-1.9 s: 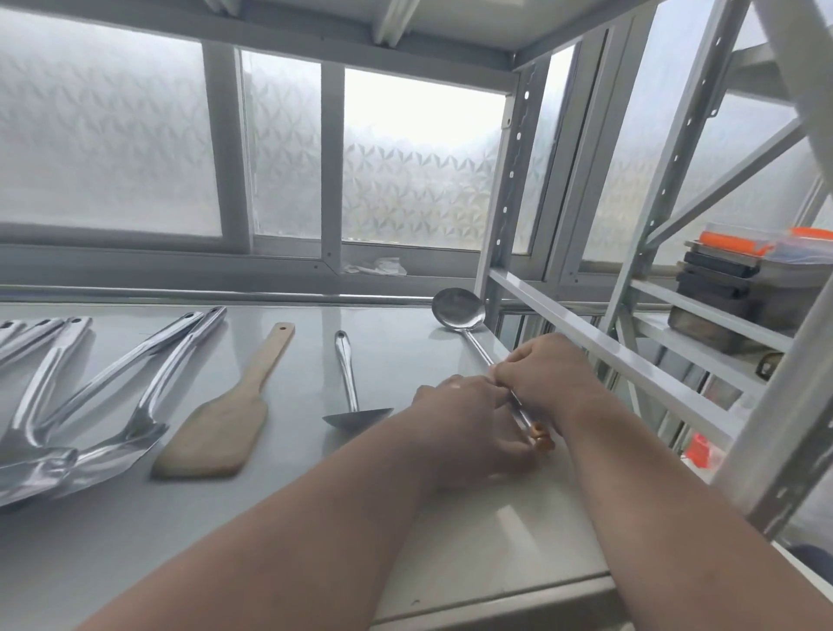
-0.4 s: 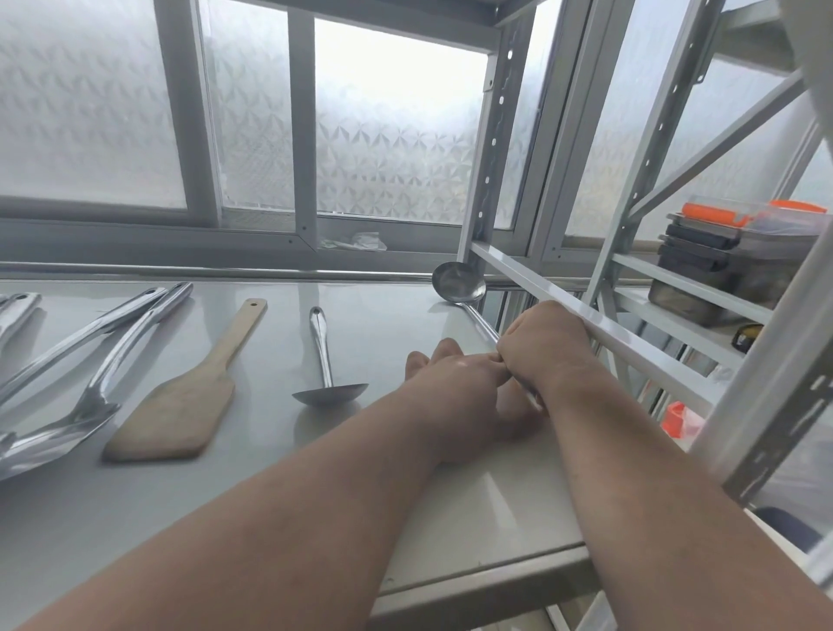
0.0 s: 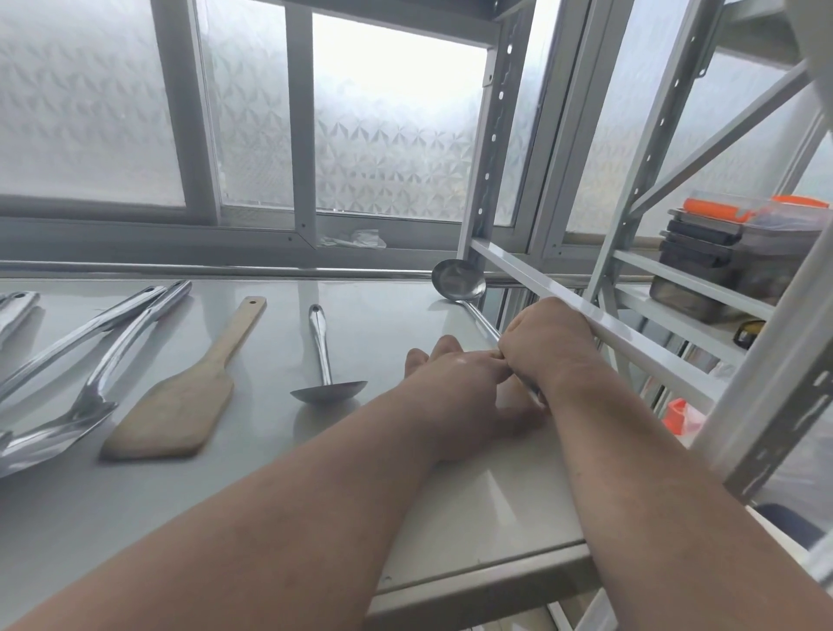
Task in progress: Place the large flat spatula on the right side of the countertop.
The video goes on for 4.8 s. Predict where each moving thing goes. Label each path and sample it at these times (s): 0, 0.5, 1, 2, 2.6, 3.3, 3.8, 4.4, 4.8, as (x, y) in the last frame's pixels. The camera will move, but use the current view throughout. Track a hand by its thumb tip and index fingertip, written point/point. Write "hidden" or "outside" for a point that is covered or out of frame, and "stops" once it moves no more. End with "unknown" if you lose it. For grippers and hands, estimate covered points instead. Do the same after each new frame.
small steel ladle: (323, 358) (323, 358) (338, 319) (379, 212) (388, 303) (432, 339) (455, 317) (440, 322) (440, 325)
left hand: (544, 408)/(534, 386) (525, 407)/(507, 364) (413, 378)/(388, 343) (291, 148)/(308, 151) (380, 361)/(392, 314) (422, 371)/(443, 350) (445, 344)/(459, 328) (450, 352)/(467, 329) (451, 353)/(472, 328)
right hand: (519, 342)/(510, 349) (515, 338)/(510, 341) (459, 301)/(452, 297) (454, 300)/(460, 281) (420, 350)/(421, 360) (464, 429)/(472, 455) (449, 420)/(460, 434) (438, 421)/(449, 423) (437, 413)/(456, 419)

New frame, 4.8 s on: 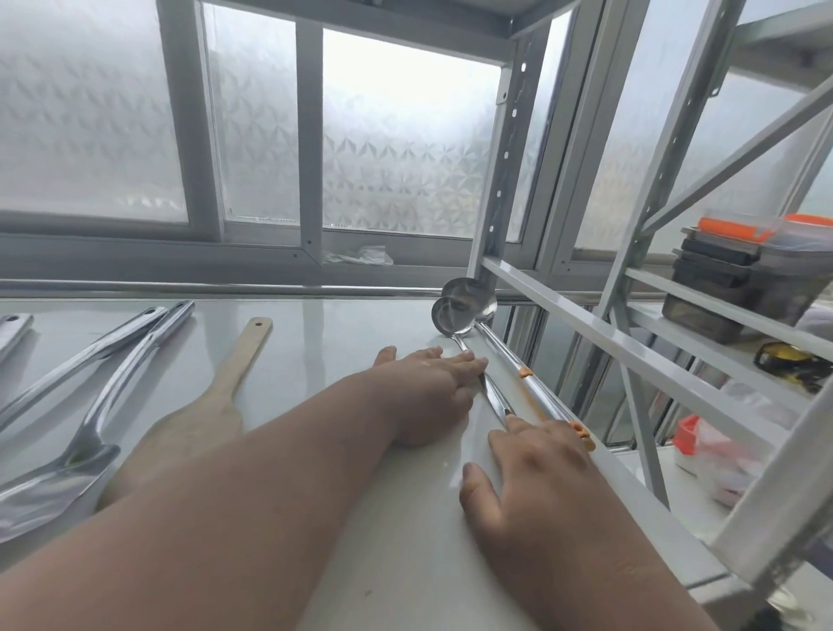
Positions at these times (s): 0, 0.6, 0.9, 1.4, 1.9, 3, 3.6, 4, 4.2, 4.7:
small steel ladle: (476, 367) (466, 376) (472, 384) hidden hidden (448, 359) (422, 358) (425, 340) (421, 324) (423, 322)
wooden spatula: (208, 409) (208, 409) (208, 409) (208, 409) (157, 437) (286, 343) (277, 360) (282, 370) (279, 361) (281, 355)
left hand: (466, 379)/(487, 351) (461, 382)/(483, 352) (457, 378)/(473, 346) (324, 373)/(323, 328) (147, 556)/(152, 456) (238, 366)/(242, 345) (232, 373)/(232, 338) (236, 386)/(238, 350) (237, 379)/(237, 343) (236, 369)/(234, 334)
right hand: (461, 454)/(478, 456) (462, 457)/(478, 472) (462, 453)/(481, 467) (405, 423)/(381, 393) (221, 464)/(174, 434) (405, 391)/(398, 394) (428, 402)/(425, 408) (434, 385)/(432, 389) (425, 373)/(423, 378) (419, 366)/(414, 373)

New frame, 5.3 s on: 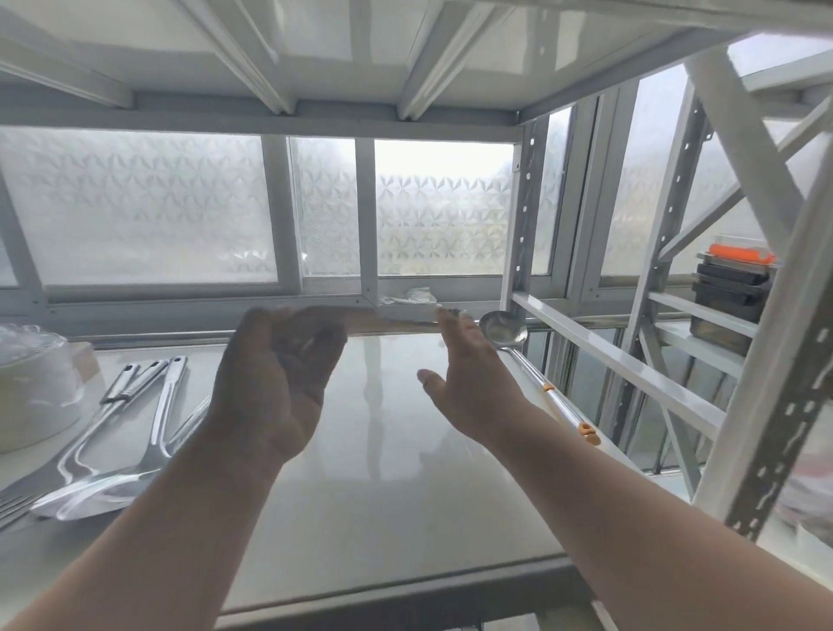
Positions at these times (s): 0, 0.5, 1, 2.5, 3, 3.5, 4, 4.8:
wooden spatula: (358, 320) (415, 326) (446, 380) (443, 388) (444, 388) (455, 393) (438, 377) (438, 377)
flat steel spatula with red-tipped handle: (237, 418) (237, 418) (237, 418) (237, 418) (237, 418) (237, 418) (237, 418) (330, 312)
left hand: (294, 310)/(324, 313) (400, 307)/(398, 294) (450, 367)/(419, 344) (442, 374)/(450, 367) (444, 378)/(452, 368) (432, 407)/(441, 398) (273, 493)/(247, 487) (243, 268)/(235, 288)
right hand: (424, 372)/(439, 314) (444, 390)/(438, 408) (457, 393)/(454, 401) (450, 429)/(452, 428) (451, 429)/(450, 426) (455, 425)/(449, 392) (287, 466)/(277, 414) (465, 352)/(463, 318)

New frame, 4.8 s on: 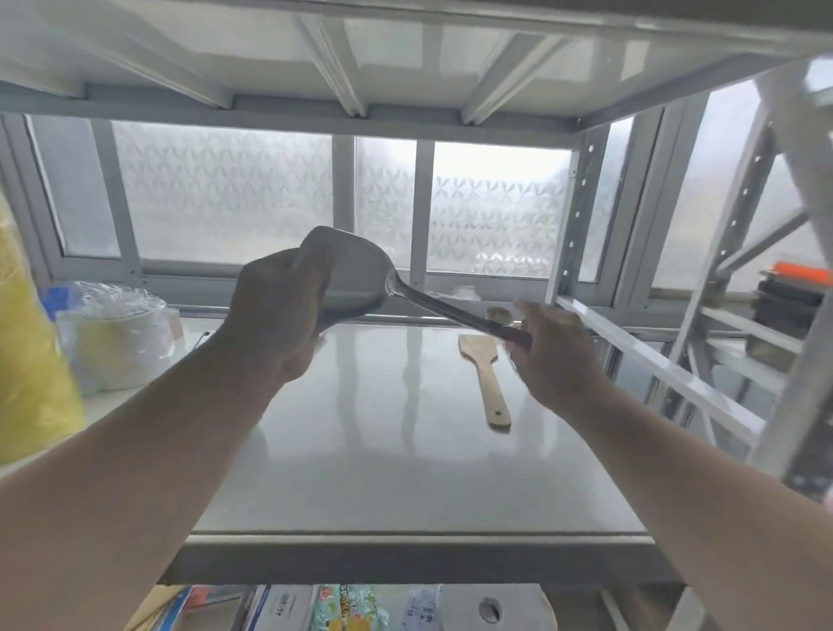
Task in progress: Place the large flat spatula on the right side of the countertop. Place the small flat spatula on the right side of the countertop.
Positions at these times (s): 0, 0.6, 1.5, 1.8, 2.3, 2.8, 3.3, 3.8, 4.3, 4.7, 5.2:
flat steel spatula with red-tipped handle: (406, 291) (404, 289) (439, 364) (441, 357) (443, 353) (442, 356) (441, 356) (443, 358) (437, 351) stops
flat all-steel spatula: (257, 375) (257, 375) (257, 375) (257, 375) (257, 375) (257, 375) (257, 375) (257, 375) (257, 375) (257, 375) (218, 382)
left hand: (338, 249)/(327, 267) (412, 307)/(423, 304) (438, 358)/(438, 373) (436, 359)/(449, 356) (439, 354)/(445, 345) (441, 356)/(445, 347) (440, 357)/(447, 347) (442, 358)/(448, 349) (417, 342)/(419, 322) (278, 438)/(267, 429) (242, 414)/(242, 421)
right hand: (516, 345)/(516, 313) (434, 378)/(442, 390) (448, 414)/(442, 421) (440, 410)/(440, 410) (450, 400)/(438, 403) (445, 399)/(445, 404) (441, 400)/(448, 406) (444, 403)/(449, 408) (434, 375)/(438, 362) (315, 415)/(324, 397) (333, 431)/(336, 409)

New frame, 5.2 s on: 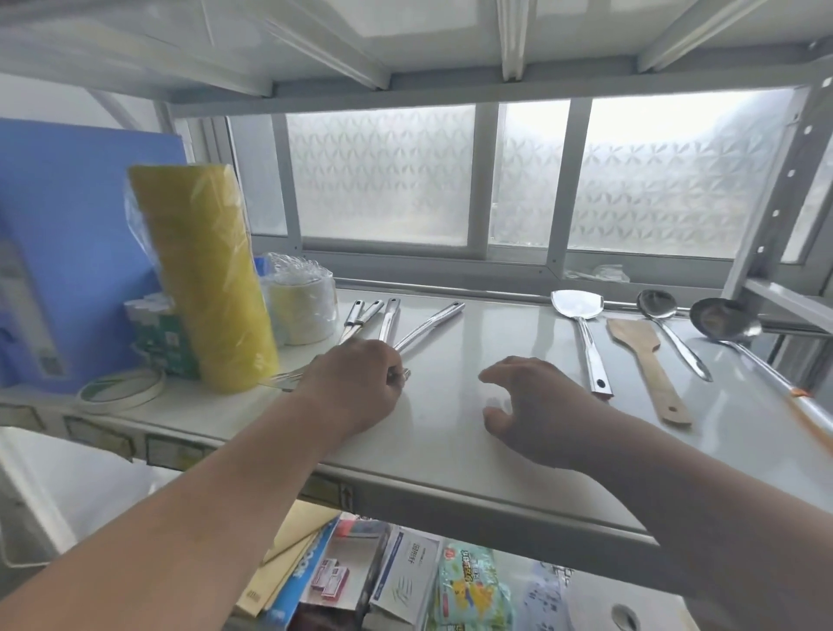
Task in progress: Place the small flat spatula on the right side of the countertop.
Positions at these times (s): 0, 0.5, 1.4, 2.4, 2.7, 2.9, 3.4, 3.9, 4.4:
flat all-steel spatula: (384, 346) (436, 274) (576, 279) (532, 337) (532, 327) (533, 322) stops
left hand: (401, 377)/(399, 384) (408, 279)/(417, 292) (541, 281)/(528, 283) (516, 338)/(531, 341) (515, 325)/(522, 337) (515, 325)/(527, 321) (522, 328)/(528, 322) stops
right hand: (488, 404)/(486, 383) (516, 373)/(519, 307) (621, 345)/(603, 376) (528, 402)/(525, 401) (527, 388)/(531, 392) (521, 380)/(529, 389) (524, 384)/(544, 391) stops

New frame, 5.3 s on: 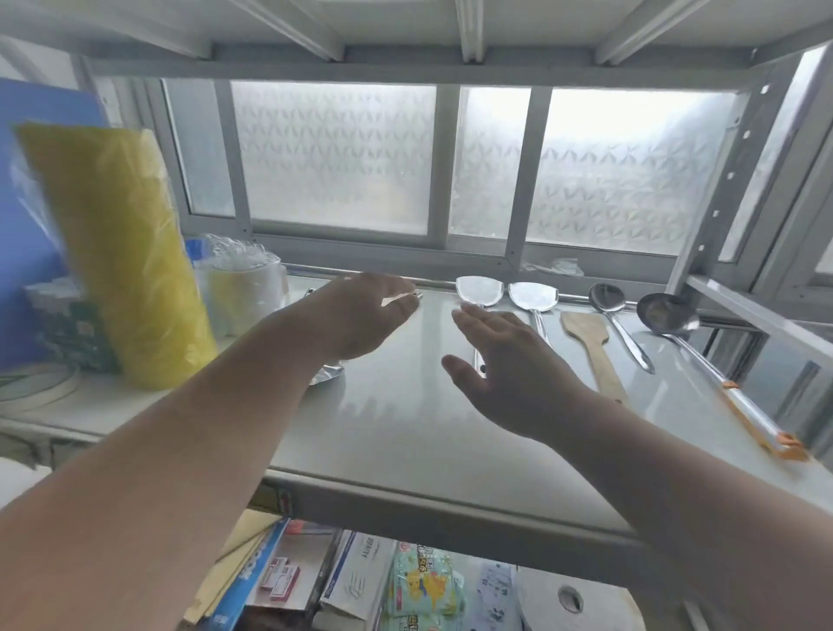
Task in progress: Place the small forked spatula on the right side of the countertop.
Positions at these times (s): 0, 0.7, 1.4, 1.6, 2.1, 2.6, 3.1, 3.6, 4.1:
broad rounded steel spatula: (349, 342) (281, 330) (389, 265) (389, 280) (377, 345) (391, 360) (386, 342) (394, 335) (396, 332)
left hand: (421, 296)/(416, 287) (252, 295)/(264, 308) (249, 213)/(318, 236) (365, 261)/(374, 254) (392, 353)/(385, 331) (401, 344)/(400, 342) (389, 325)/(398, 320) (392, 322)/(408, 314) (398, 321)/(414, 315)
right hand: (452, 358)/(460, 309) (398, 374)/(408, 297) (526, 341)/(525, 332) (446, 353)/(439, 369) (379, 406)/(383, 385) (388, 426)/(390, 442) (412, 396)/(403, 415) (404, 385)/(393, 393) (414, 385)/(402, 389)

